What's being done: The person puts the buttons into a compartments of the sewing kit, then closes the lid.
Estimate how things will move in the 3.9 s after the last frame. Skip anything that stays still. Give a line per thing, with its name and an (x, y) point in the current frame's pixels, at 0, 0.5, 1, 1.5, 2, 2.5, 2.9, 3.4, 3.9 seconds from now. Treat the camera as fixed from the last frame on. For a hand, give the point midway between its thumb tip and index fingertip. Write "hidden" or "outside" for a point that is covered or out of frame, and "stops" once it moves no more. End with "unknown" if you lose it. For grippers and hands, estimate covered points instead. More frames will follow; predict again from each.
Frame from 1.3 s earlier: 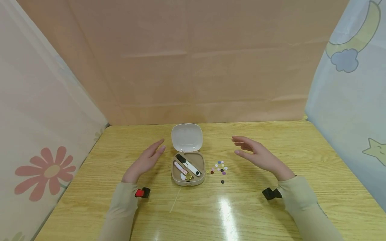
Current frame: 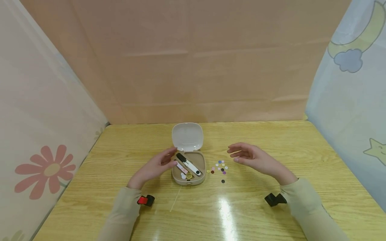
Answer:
left hand: (179, 156) (182, 161) (184, 165) stops
right hand: (235, 155) (233, 162) (230, 172) (227, 178) stops

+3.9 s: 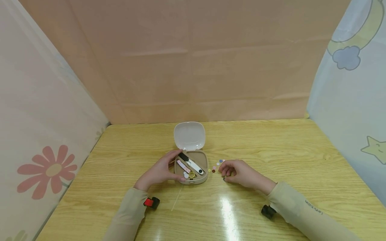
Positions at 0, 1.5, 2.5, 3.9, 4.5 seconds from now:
dark green button: (224, 179) (225, 179) (227, 178) (227, 171) (224, 165)
right hand: (226, 179) (226, 180) (229, 179) (230, 168) (227, 162)

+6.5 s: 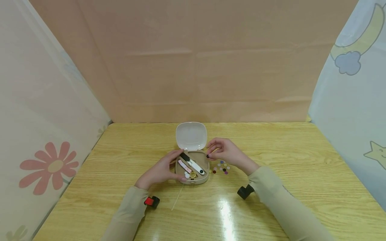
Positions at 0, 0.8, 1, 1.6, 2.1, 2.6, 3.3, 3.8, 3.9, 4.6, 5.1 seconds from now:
dark green button: (208, 156) (202, 158) (202, 158) (201, 159) (201, 159) (200, 162) stops
right hand: (211, 153) (205, 154) (205, 154) (205, 156) (204, 156) (205, 155) (208, 154) (215, 153) (216, 153) (226, 156) (231, 160)

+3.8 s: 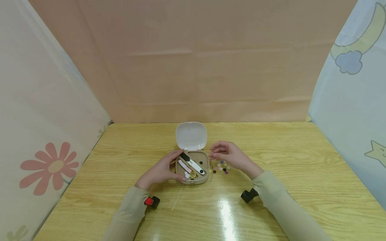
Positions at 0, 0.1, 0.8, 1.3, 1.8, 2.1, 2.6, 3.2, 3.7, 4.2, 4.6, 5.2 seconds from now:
right hand: (215, 153) (216, 153) (226, 156) (232, 160) (233, 163) (233, 164) (232, 165) (231, 165) (231, 166) (231, 166) (232, 165) (235, 162)

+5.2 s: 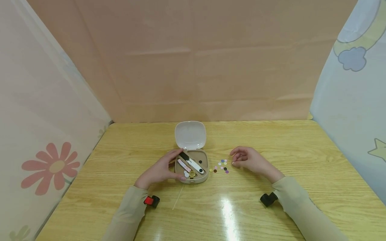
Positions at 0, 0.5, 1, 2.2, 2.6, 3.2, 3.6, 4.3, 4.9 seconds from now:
small white button: (233, 163) (234, 161) (232, 159) (221, 156) (217, 155) (213, 156) (210, 156) (204, 158) (203, 158)
right hand: (236, 162) (237, 158) (236, 156) (225, 153) (221, 152) (216, 152) (212, 152) (207, 155) (206, 155)

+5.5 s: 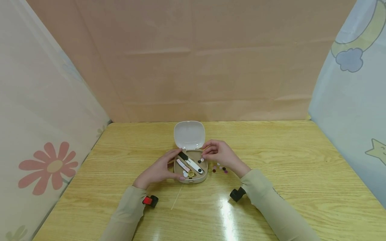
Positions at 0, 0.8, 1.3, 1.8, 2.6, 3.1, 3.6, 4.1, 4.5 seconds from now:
right hand: (205, 154) (208, 152) (213, 152) (221, 151) (228, 153) (228, 156) stops

